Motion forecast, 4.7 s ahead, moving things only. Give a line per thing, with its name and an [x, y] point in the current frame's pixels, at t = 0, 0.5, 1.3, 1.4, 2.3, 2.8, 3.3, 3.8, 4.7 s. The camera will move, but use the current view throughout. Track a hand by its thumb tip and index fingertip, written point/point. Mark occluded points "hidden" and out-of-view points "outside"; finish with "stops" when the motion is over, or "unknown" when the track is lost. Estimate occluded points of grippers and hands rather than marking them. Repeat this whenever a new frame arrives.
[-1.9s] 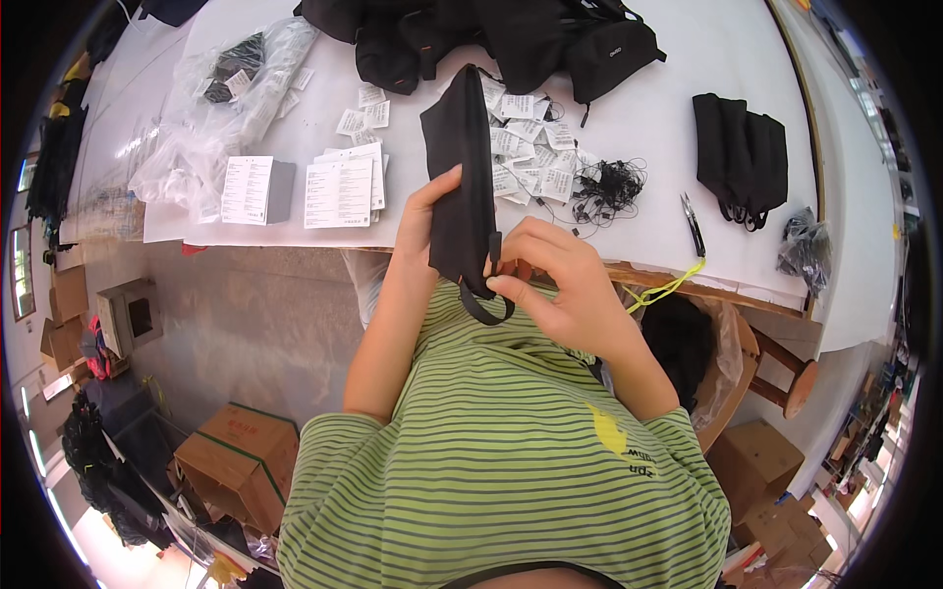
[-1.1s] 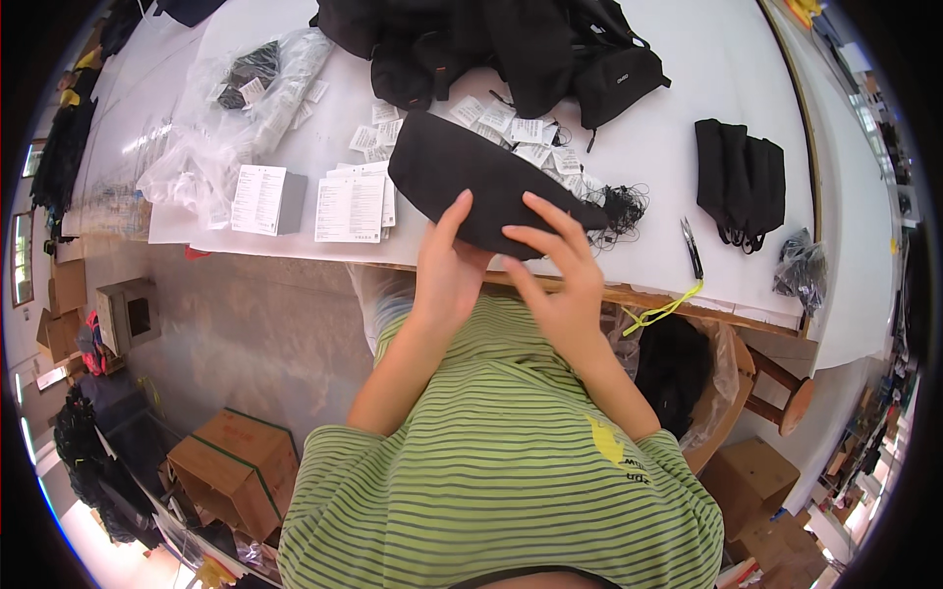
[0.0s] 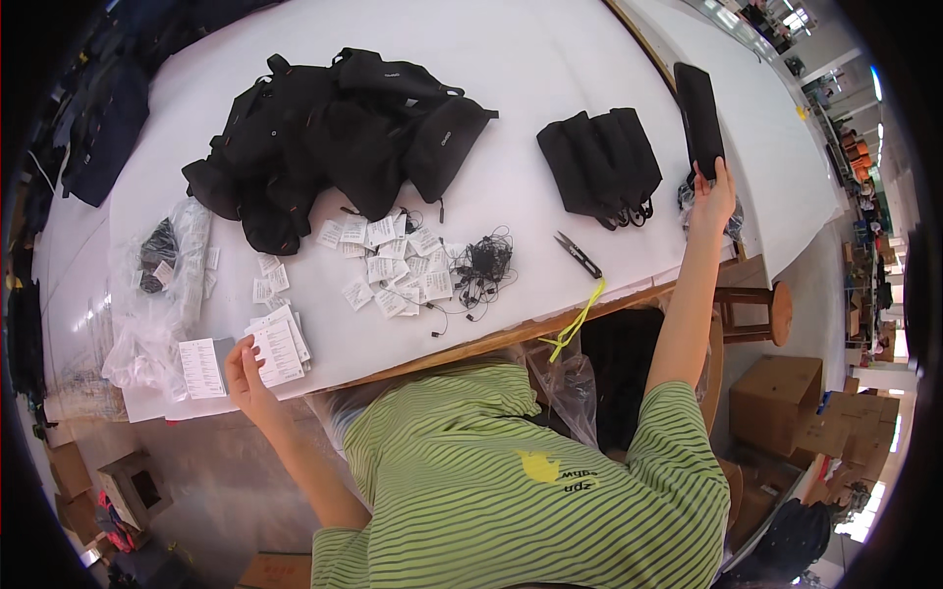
black zippered pouch: [698, 118] [647, 149] [604, 144] stops
black and white hang tag cards: hidden [269, 348] [267, 354] [253, 358] [350, 358] [385, 363] [377, 365] [405, 367] [402, 324]
thin black tag string: hidden hidden hidden hidden [396, 312] [401, 329] [390, 339] [416, 327] [417, 315]
left hand: [242, 351]/[246, 341] [273, 355]/[233, 347] [259, 358]/[246, 356] [251, 360]/[241, 356] [368, 355]/[346, 339] [393, 354]/[388, 351] [383, 354]/[372, 349] [383, 345]/[398, 349] [319, 226]/[298, 225]
right hand: [720, 159]/[718, 155] [658, 163]/[657, 169] [451, 241]/[450, 233] [427, 281]/[425, 274] [394, 301]/[402, 304] [407, 316]/[411, 324] [398, 342]/[401, 337] [423, 331]/[422, 326] [414, 321]/[413, 322]

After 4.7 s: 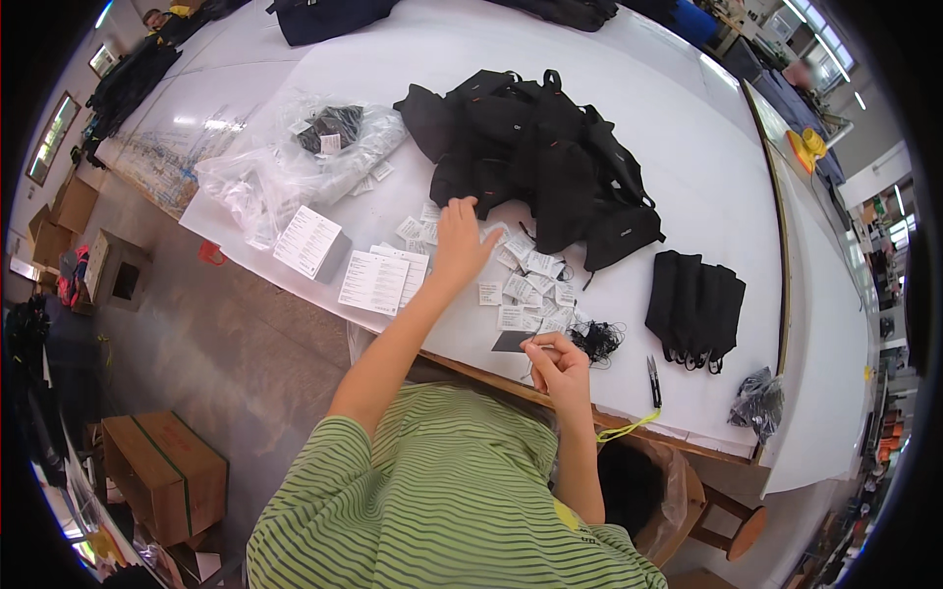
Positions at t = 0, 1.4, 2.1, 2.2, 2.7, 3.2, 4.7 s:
black zippered pouch: hidden [495, 288] [493, 288] [493, 288] [493, 288] [512, 299] [497, 322]
black and white hang tag cards: [514, 342] [528, 356] [517, 373] [517, 373] [515, 376] [539, 359] [551, 361]
thin black tag string: [533, 343] [507, 342] [511, 353] [511, 354] [512, 349] [550, 344] hidden
left hand: [495, 223]/[482, 209] [474, 336]/[476, 332] [505, 360]/[503, 353] [505, 358]/[503, 353] [512, 358]/[497, 336] [525, 306]/[537, 292] [473, 328]/[481, 316]
right hand: [529, 346]/[526, 346] [548, 350]/[555, 342] [531, 348]/[526, 355] [530, 348]/[525, 354] [526, 351]/[521, 359] [567, 347]/[555, 352] [569, 368]/[602, 341]

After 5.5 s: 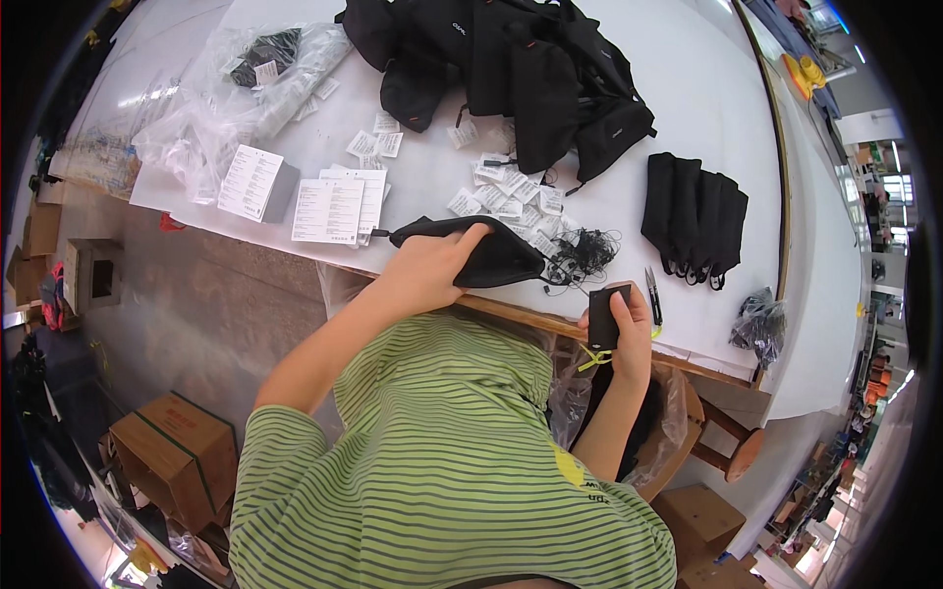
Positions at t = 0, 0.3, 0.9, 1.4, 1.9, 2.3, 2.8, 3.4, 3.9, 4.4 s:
black zippered pouch: [471, 250] [477, 246] [483, 244] [483, 243] [477, 242] [471, 239] [472, 238] [482, 244] [471, 227] [483, 248]
black and white hang tag cards: [607, 317] [647, 312] [634, 236] [608, 226] [603, 224] [617, 232] [598, 249] [594, 225] [496, 251] hidden
thin black tag string: [569, 286] [596, 286] [578, 267] [577, 261] [576, 255] [575, 250] hidden hidden hidden hidden
left hand: [465, 286]/[484, 234] [471, 281]/[499, 238] [479, 278]/[498, 242] [479, 277]/[493, 239] [541, 275]/[543, 241] [567, 260]/[563, 250] [565, 240]/[563, 231] [489, 262]/[487, 243] [488, 257]/[498, 230] [488, 256]/[494, 244]
right hand: [616, 293]/[606, 294] [636, 319]/[644, 306] [654, 223]/[628, 236] [637, 220]/[618, 212] [629, 225]/[603, 212] [646, 229]/[610, 213] [618, 231]/[579, 231] [615, 240]/[592, 234] [508, 254]/[508, 230] [579, 245]/[583, 222]

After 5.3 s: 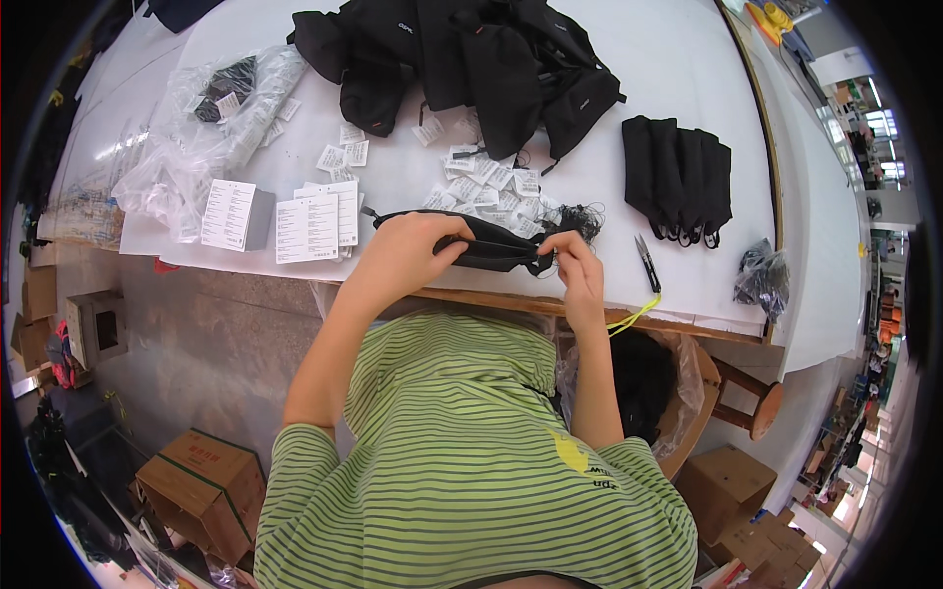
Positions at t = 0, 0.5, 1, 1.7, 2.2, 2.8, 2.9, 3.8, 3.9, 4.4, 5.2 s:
black zippered pouch: [464, 240] [462, 242] [453, 244] [464, 245] [470, 240] [422, 206] [410, 210] [481, 252] [468, 241] [434, 226] [452, 227]
small white sachet: hidden hidden [437, 196] [467, 233] hidden hidden hidden hidden hidden hidden hidden
left hand: [462, 246]/[464, 237] [465, 210]/[460, 205] [431, 206]/[425, 184] [451, 233]/[440, 220] [452, 239]/[447, 219] [443, 233]/[425, 207] [437, 227]/[428, 205] [490, 262]/[491, 252] [470, 244]/[479, 243] [423, 222]/[446, 233] [461, 239]/[452, 224]
right hand: [556, 252]/[548, 248] [505, 270]/[514, 251] [507, 270]/[512, 257] [510, 267]/[513, 253] [513, 249]/[516, 235] [504, 241]/[502, 232] [500, 246]/[495, 236] [525, 213]/[531, 206] [506, 240]/[512, 231] [471, 312]/[478, 298] [527, 249]/[510, 203]

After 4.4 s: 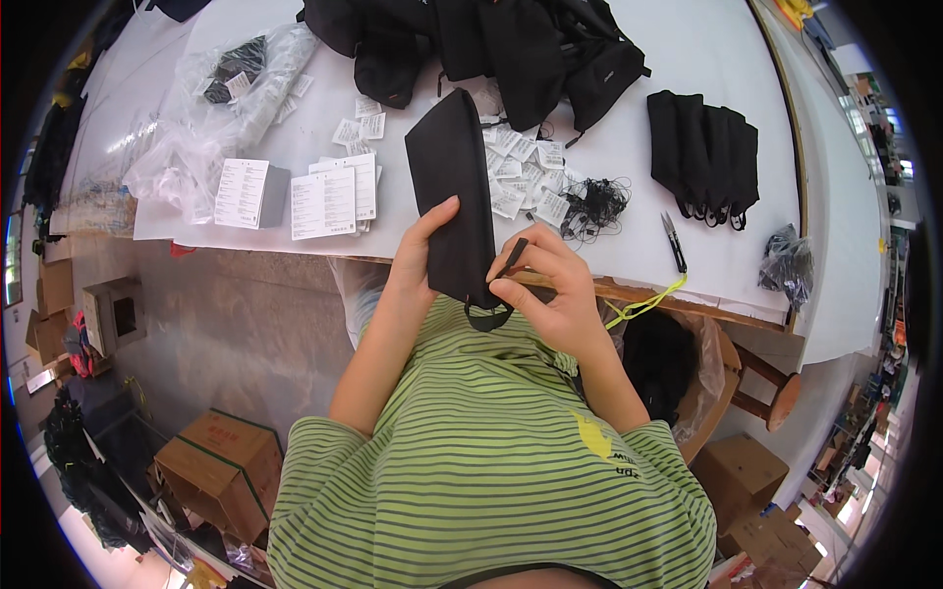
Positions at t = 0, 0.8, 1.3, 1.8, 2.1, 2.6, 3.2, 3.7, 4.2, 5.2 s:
black zippered pouch: [454, 199] [473, 200] [442, 187] [492, 195] [481, 212] [488, 227] [585, 234] [765, 172] stops
left hand: [443, 195]/[466, 206] [482, 212]/[473, 197] [429, 183]/[441, 176] [445, 201]/[414, 155] [519, 303]/[550, 272] [443, 212]/[444, 191] [444, 199]/[451, 177] [326, 198]/[299, 173] [322, 205]/[281, 190] [297, 197]/[279, 176]
right hand: [493, 288]/[500, 274] [552, 222]/[533, 175] [518, 282]/[499, 269] [543, 232]/[515, 225] [573, 220]/[534, 226] [559, 235]/[555, 201] [627, 233]/[617, 210] [762, 204]/[788, 181] [731, 185]/[745, 175] [635, 171]/[645, 169]

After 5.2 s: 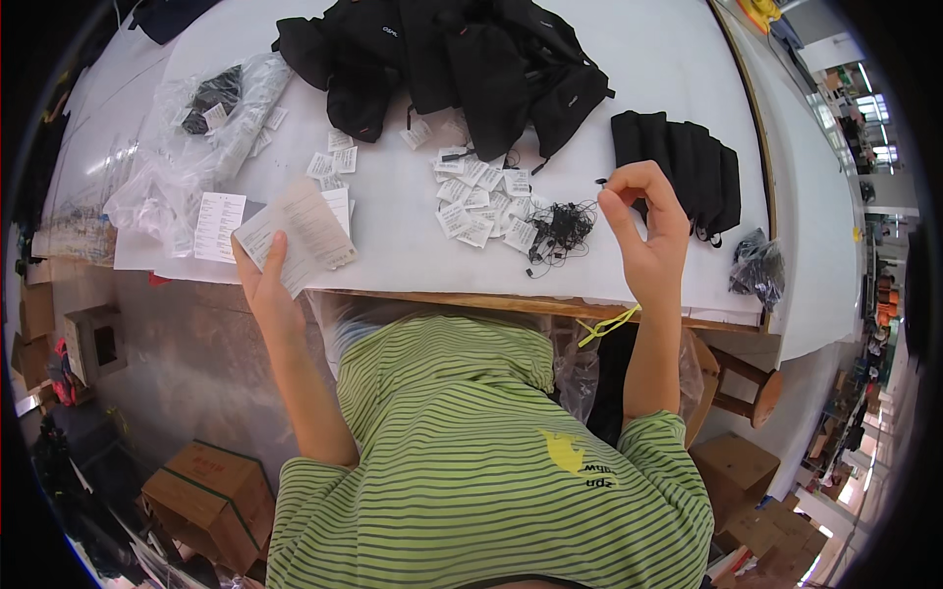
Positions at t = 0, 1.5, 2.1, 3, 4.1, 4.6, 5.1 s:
black zippered pouch: [358, 102] [358, 102] [358, 102] [358, 102] [390, 154] [409, 188] [415, 221]
black and white hang tag cards: [295, 236] [450, 272] [449, 285] [469, 323] [478, 218] [470, 247] [457, 291]
thin black tag string: [603, 183] [484, 260] [486, 268] [472, 290] [469, 236] [465, 252] [460, 277]
left hand: [276, 232]/[258, 211] [466, 280]/[475, 252] [467, 280]/[456, 265] [463, 289]/[460, 290] [417, 212]/[424, 195] [436, 263]/[436, 254] [427, 287]/[422, 278]
right hand: [598, 198]/[608, 195] [483, 270]/[494, 265] [489, 279]/[498, 273] [475, 292]/[475, 284] [471, 241]/[472, 243] [457, 272]/[456, 262] [494, 266]/[499, 259]

